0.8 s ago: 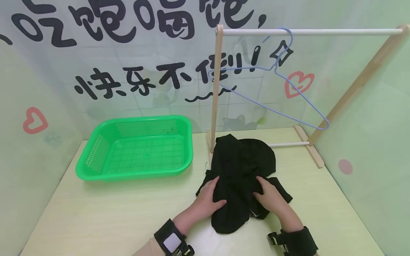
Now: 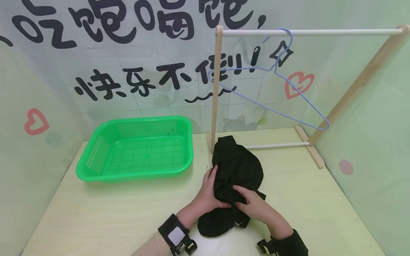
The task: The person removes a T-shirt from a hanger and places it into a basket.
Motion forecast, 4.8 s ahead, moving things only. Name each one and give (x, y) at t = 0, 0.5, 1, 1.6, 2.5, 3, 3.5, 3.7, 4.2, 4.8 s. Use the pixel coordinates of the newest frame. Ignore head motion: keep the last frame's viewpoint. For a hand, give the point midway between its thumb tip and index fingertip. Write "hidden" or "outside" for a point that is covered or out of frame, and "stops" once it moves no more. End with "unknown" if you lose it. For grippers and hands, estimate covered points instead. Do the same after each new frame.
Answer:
black T-shirt: (234, 182) (233, 186) (232, 188) (232, 190) (225, 190) (208, 181) (193, 173) (189, 168) (169, 150) (148, 141)
left hand: (221, 182) (226, 192) (225, 196) (222, 195) (215, 188) (199, 174) (184, 165) (180, 161) (158, 149) (140, 140)
right hand: (230, 192) (226, 199) (227, 197) (245, 178) (252, 171) (257, 168) stops

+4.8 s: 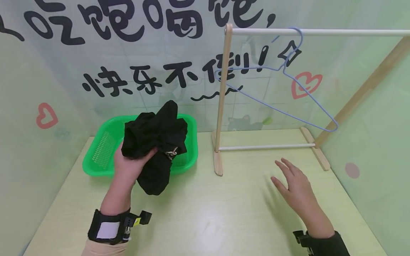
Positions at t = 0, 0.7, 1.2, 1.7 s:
black T-shirt: (157, 142) (153, 143) (157, 152) hidden

